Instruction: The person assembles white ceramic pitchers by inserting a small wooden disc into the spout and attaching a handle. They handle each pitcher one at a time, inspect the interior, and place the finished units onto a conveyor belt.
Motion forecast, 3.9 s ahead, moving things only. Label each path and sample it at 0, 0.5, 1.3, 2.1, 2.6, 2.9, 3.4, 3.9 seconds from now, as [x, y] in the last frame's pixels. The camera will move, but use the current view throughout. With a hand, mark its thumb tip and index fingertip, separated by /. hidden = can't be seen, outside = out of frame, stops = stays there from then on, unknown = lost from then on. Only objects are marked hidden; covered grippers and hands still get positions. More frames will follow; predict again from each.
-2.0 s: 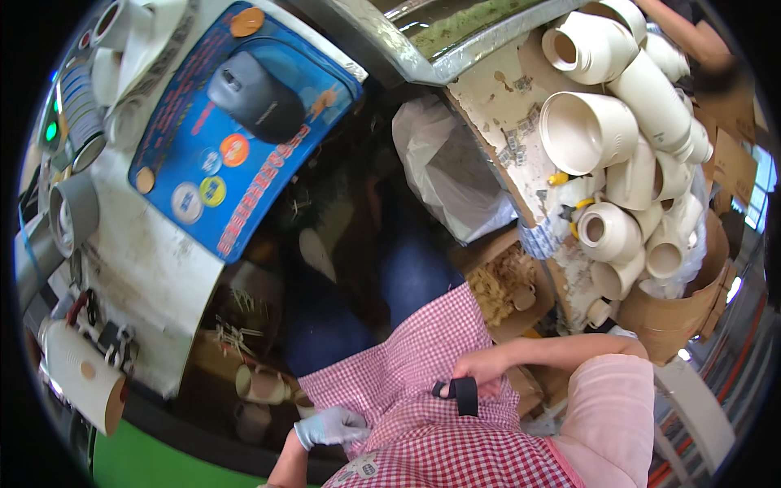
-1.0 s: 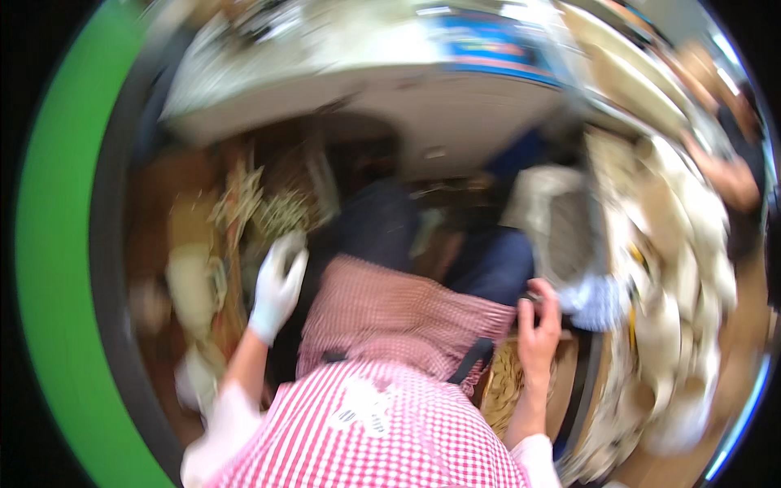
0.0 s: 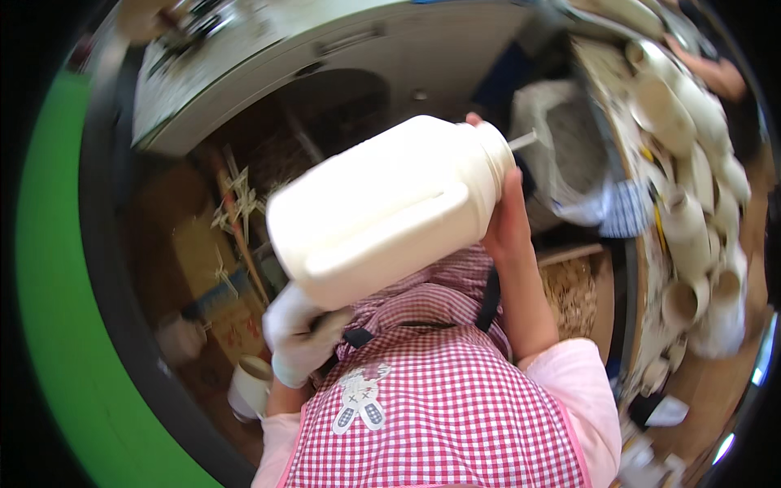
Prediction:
cream pitcher with handle: [384, 210] [535, 269] [366, 191] [411, 221] [372, 238] [362, 241] [210, 173] [362, 162]
yellow-handled trimming knife: [650, 161] [650, 161] [652, 204] [450, 223] [489, 290] [453, 289] [584, 200] [646, 148]
white plastic sprue stem: [521, 143] [443, 187] [342, 225] [385, 239] [453, 297] [410, 300] hidden hidden
left hand: [348, 313]/[338, 295] [456, 220]/[458, 193] [378, 239]/[356, 211] [404, 267]/[398, 231] [439, 284]/[435, 268] [402, 294]/[399, 274] [186, 168]/[139, 165] [363, 175]/[263, 121]
right hand: [518, 175]/[473, 129] [600, 192]/[599, 187] [657, 188]/[653, 179] [455, 232]/[469, 221] [458, 272]/[480, 299] [419, 281]/[434, 305] [635, 136]/[643, 128] [568, 142]/[568, 142]

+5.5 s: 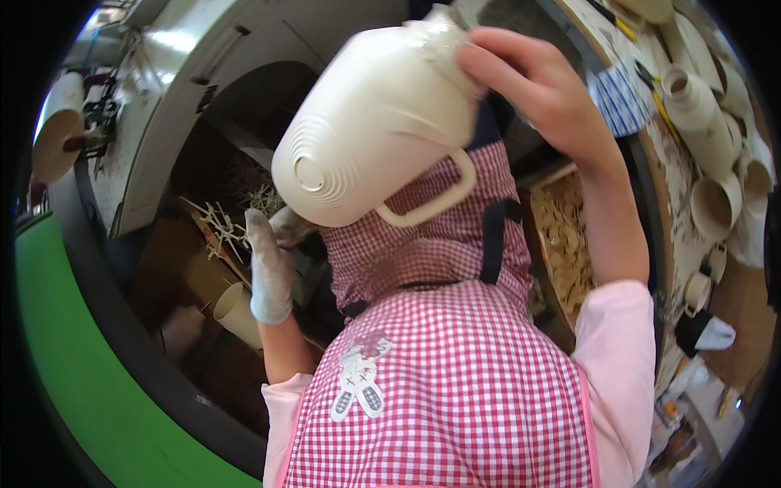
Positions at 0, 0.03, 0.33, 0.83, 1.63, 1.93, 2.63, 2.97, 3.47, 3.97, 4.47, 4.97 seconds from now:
cream pitcher with handle: [372, 124] [372, 133] [350, 167] [362, 151] [350, 146] [355, 148] [355, 147] [355, 148] [331, 145] [329, 144] [351, 163] [358, 159]
yellow-handled trimming knife: [614, 20] [614, 20] [614, 20] [614, 20] [614, 20] [614, 20] [614, 20] [614, 20] [614, 20] [591, 25] [386, 173] [403, 183]
small wooden disc: hidden hidden hidden [573, 202] [377, 186] [382, 191] [373, 187] [362, 188] [305, 182] [317, 160] [358, 156] [374, 157]
left hand: [274, 202]/[287, 175] [278, 206]/[308, 182] [298, 212]/[321, 185] [310, 199]/[332, 173] [348, 197]/[361, 175] [359, 204]/[366, 182] [362, 202]/[355, 175] [358, 215]/[354, 188] [323, 195]/[320, 174] [318, 188]/[320, 158] [337, 179]/[356, 159] [363, 181]/[370, 163]
right hand: [445, 71]/[432, 71] [447, 65]/[433, 66] [565, 166]/[563, 173] [573, 200]/[576, 196] [383, 182]/[393, 184] [385, 186]/[399, 186] [375, 181]/[416, 166] [372, 190]/[408, 165] [485, 36]/[486, 34] outside [401, 181]/[364, 154] [421, 186]/[378, 156]

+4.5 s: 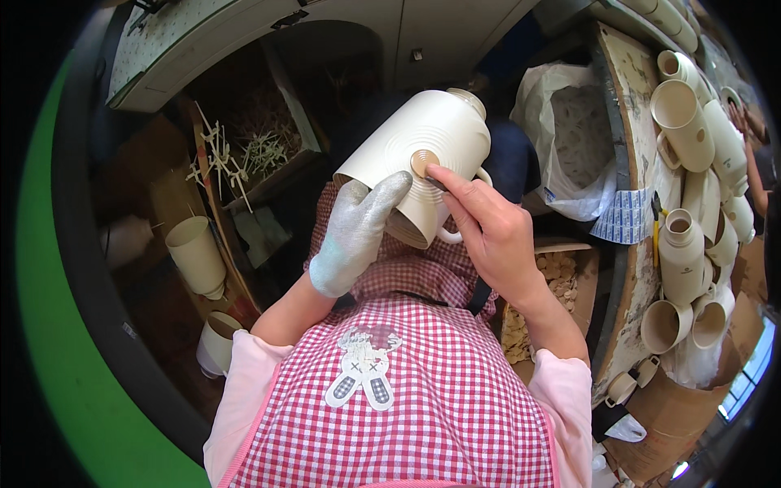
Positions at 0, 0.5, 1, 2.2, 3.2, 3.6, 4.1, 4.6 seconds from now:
cream pitcher with handle: [415, 165] [421, 164] [423, 159] [430, 137] [395, 82] [352, 76] [160, 150] hidden
yellow-handled trimming knife: [449, 193] [459, 208] [513, 266] [611, 102] [653, 141] stops
small wooden disc: [425, 162] [437, 170] [439, 158] hidden [346, 134] [329, 141] [168, 194] hidden
left hand: [400, 173]/[415, 162] [422, 187]/[424, 172] [431, 179]/[433, 164] [356, 178]/[365, 138] [328, 144]/[349, 122] [292, 167]/[333, 138] [205, 190]/[191, 166] unknown
right hand: [449, 203]/[437, 165] [462, 216]/[448, 173] [467, 211]/[451, 163] [603, 99]/[601, 78] [485, 134]/[469, 119] [464, 118]/[449, 105] [196, 56]/[218, 84] unknown

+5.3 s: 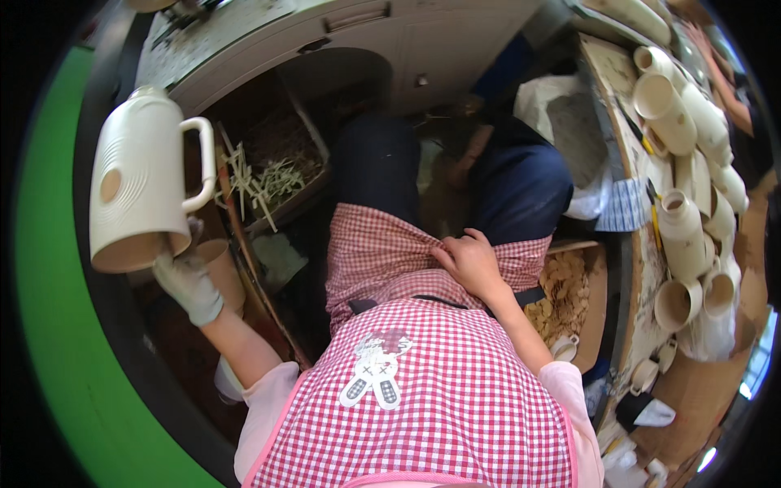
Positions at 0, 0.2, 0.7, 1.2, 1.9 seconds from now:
cream pitcher with handle: [138, 183] [146, 198] [275, 175] [422, 128] [448, 136]
small wooden disc: [110, 185] [123, 181] [310, 143] hidden hidden
bunch of white plastic sprues: [244, 183] [244, 183] [244, 183] [251, 166] [276, 181]
left hand: [158, 238]/[164, 214] [165, 240]/[177, 222] [276, 229]/[255, 217] [242, 182]/[234, 156] [217, 195]/[216, 187]
right hand: [436, 250]/[447, 252] [437, 247]/[450, 246] [352, 236]/[353, 179] [427, 178]/[420, 167] [432, 189]/[425, 172]

